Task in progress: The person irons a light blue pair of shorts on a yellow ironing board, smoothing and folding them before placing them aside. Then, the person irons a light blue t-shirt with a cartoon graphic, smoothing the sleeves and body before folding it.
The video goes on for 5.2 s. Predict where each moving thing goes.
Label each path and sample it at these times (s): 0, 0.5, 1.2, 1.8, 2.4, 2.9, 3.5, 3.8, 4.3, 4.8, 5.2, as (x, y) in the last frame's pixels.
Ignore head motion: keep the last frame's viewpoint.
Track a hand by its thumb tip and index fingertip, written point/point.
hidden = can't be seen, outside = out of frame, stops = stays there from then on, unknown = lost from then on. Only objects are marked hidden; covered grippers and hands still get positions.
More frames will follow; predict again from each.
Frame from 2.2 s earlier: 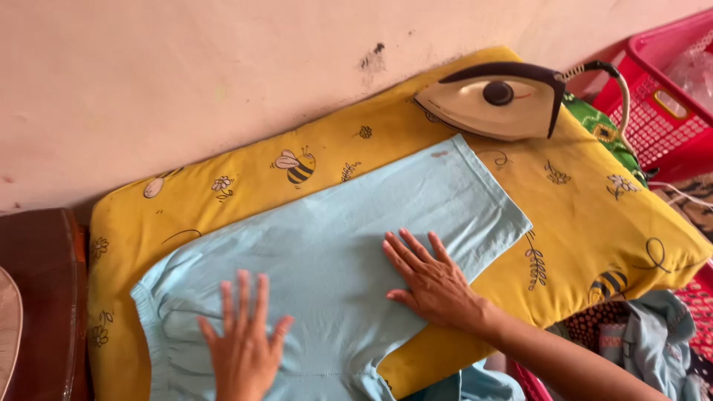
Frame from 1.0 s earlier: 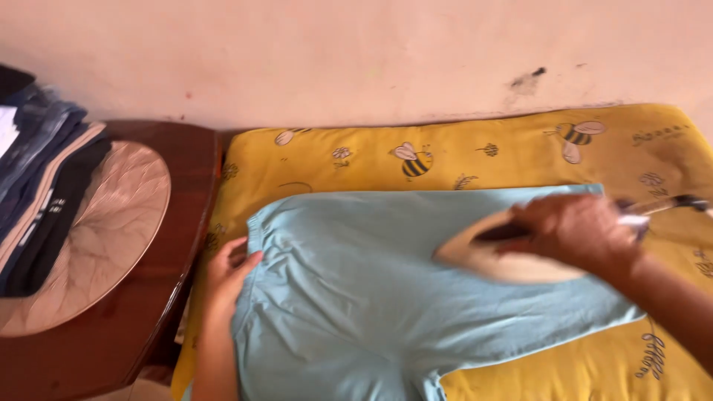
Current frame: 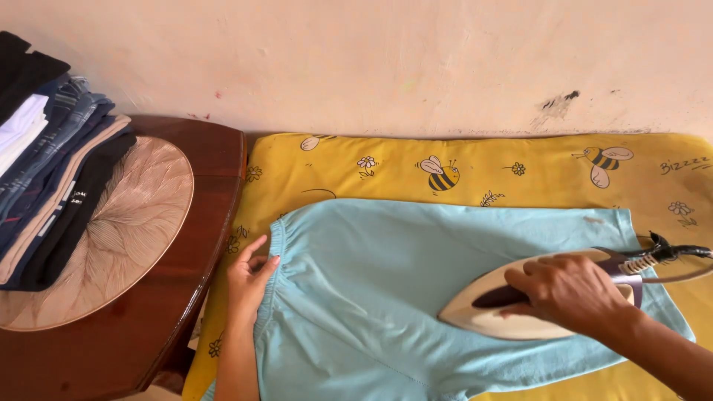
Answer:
cream and purple clothes iron: (540, 297) (364, 210) (613, 260) (436, 195) (626, 277) (645, 340) (442, 322) (356, 286) (668, 349) (560, 357) (557, 367)
light blue shorts: (429, 299) (429, 299) (429, 299) (429, 299) (429, 299) (429, 299) (429, 299) (429, 299) (429, 299) (417, 306) (428, 306)
left hand: (276, 259)/(263, 237) (275, 260)/(262, 237) (268, 264)/(257, 242) (264, 263)/(252, 237) (266, 264)/(254, 238) (266, 265)/(257, 240) (269, 272)/(259, 248) (264, 272)/(254, 252) (283, 285)/(260, 269) outside outside
right hand: (507, 312)/(520, 285) (328, 220)/(336, 192) (562, 250)/(600, 238) (396, 194)/(423, 175) (574, 256)/(608, 243) (592, 342)/(624, 326) (407, 329)/(419, 307) (316, 290)/(322, 266) (629, 362)/(654, 326) (523, 365)/(524, 354) (525, 382)/(537, 354)

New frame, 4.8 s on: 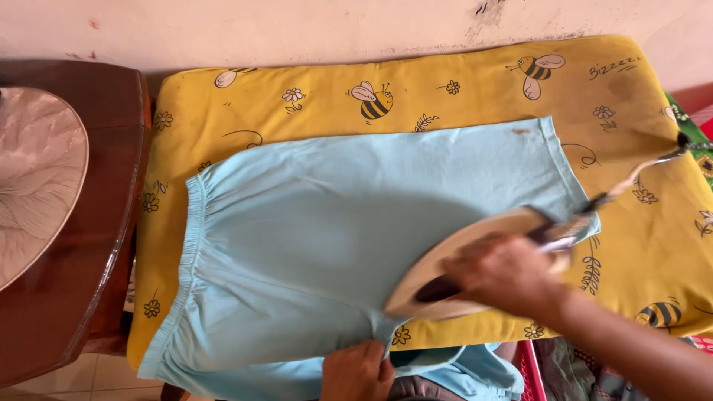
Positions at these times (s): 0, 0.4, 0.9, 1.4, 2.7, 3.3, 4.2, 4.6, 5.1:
cream and purple clothes iron: (477, 267) (476, 275) (360, 263) (402, 276) (483, 254) (414, 162) (543, 207) (509, 163) (507, 148)
left hand: (385, 362)/(375, 359) (379, 367)/(356, 370) (199, 242)/(181, 237) (191, 248)/(174, 236) (311, 180)/(294, 151) (293, 171)/(273, 144) (292, 174)/(272, 147) (332, 191)/(312, 169) (545, 274)/(545, 251)
right hand: (449, 279)/(450, 269) (452, 294)/(462, 267) (332, 270)/(298, 251) (393, 266)/(333, 268) (438, 269)/(461, 251) (388, 167)/(396, 131) (507, 227)/(533, 189) (472, 181)/(493, 144) (599, 244)/(587, 218)

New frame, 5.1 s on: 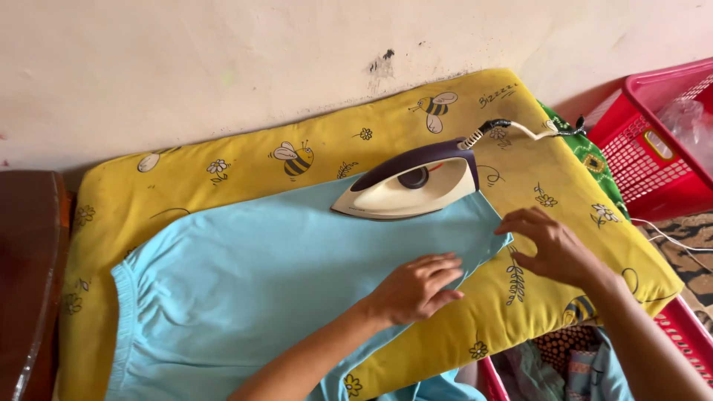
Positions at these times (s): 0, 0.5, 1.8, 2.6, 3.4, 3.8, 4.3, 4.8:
cream and purple clothes iron: (412, 184) (412, 184) (477, 242) (513, 229) (427, 159) (499, 246) (501, 130) (513, 124)
left hand: (462, 296)/(462, 272) (482, 302)/(481, 248) outside/(536, 363) (323, 379)/(331, 390) (323, 369)/(324, 394) (333, 368)/(327, 390) (269, 361)/(269, 355) (152, 345)/(111, 354)
right hand: (512, 255)/(495, 233) (513, 238)/(512, 240) (457, 260)/(484, 229) (499, 248)/(523, 220) (397, 158)/(432, 138) (477, 251)/(506, 231) (469, 110)/(518, 100) (402, 387)/(392, 374)

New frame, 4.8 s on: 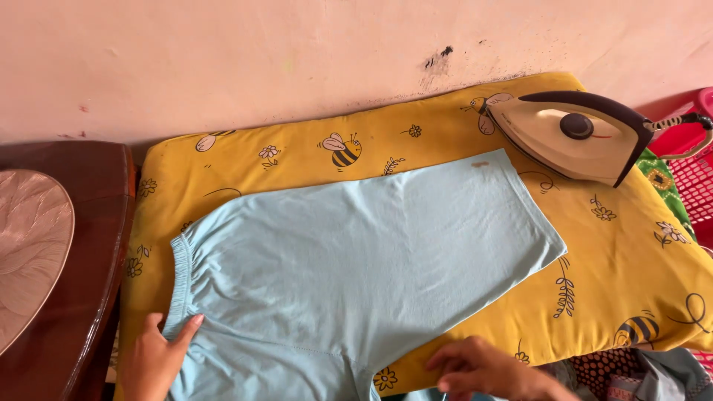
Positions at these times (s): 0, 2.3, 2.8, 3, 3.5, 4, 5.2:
light blue shorts: (345, 278) (464, 193) (390, 259) (391, 261) (406, 258) (399, 259) (406, 255)
left hand: (199, 316)/(161, 320) (163, 205)/(180, 114) (197, 329)/(191, 311) (212, 340)/(193, 330) (226, 305)/(178, 275) (244, 301)/(206, 257) (239, 358)/(250, 338)

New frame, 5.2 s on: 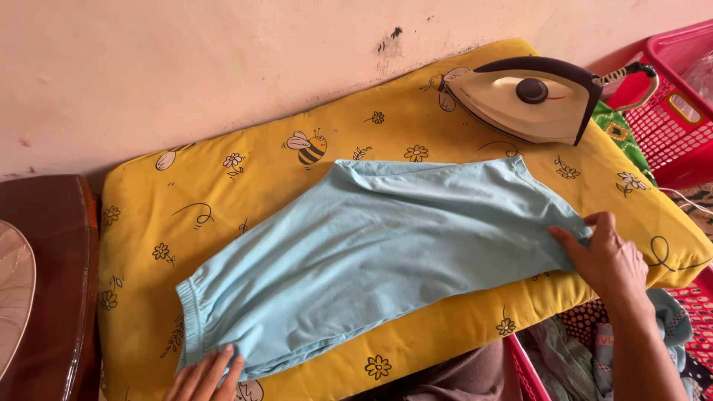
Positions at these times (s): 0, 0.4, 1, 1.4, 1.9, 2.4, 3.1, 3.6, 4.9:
light blue shorts: (379, 247) (406, 280) (326, 178) (358, 235) (355, 249) (360, 245) stops
left hand: (226, 377)/(235, 354) (125, 389)/(144, 352) unknown

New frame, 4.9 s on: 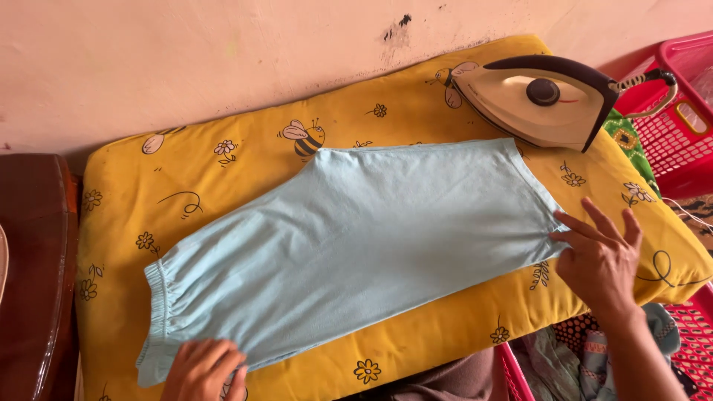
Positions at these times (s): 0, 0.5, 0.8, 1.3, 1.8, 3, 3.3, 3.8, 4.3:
cream and purple clothes iron: (538, 101) (538, 101) (528, 98) (440, 196) (329, 169) (292, 257) (206, 243) (497, 249) (241, 307)
left hand: (240, 361)/(245, 355) (355, 222)/(336, 186) (320, 236)/(305, 201) (166, 252)/(160, 255) (159, 251)/(147, 245) (153, 263)/(128, 246) (150, 263)/(123, 248) (177, 321)/(119, 282) (150, 331)/(97, 292)
right hand: (568, 244)/(541, 228) (459, 175)/(475, 146) (526, 88)/(545, 50) (422, 197)/(458, 168) (308, 172)/(337, 141) (286, 257)/(307, 225) (176, 245)/(206, 213) (479, 239)/(512, 226) (230, 305)/(246, 273)

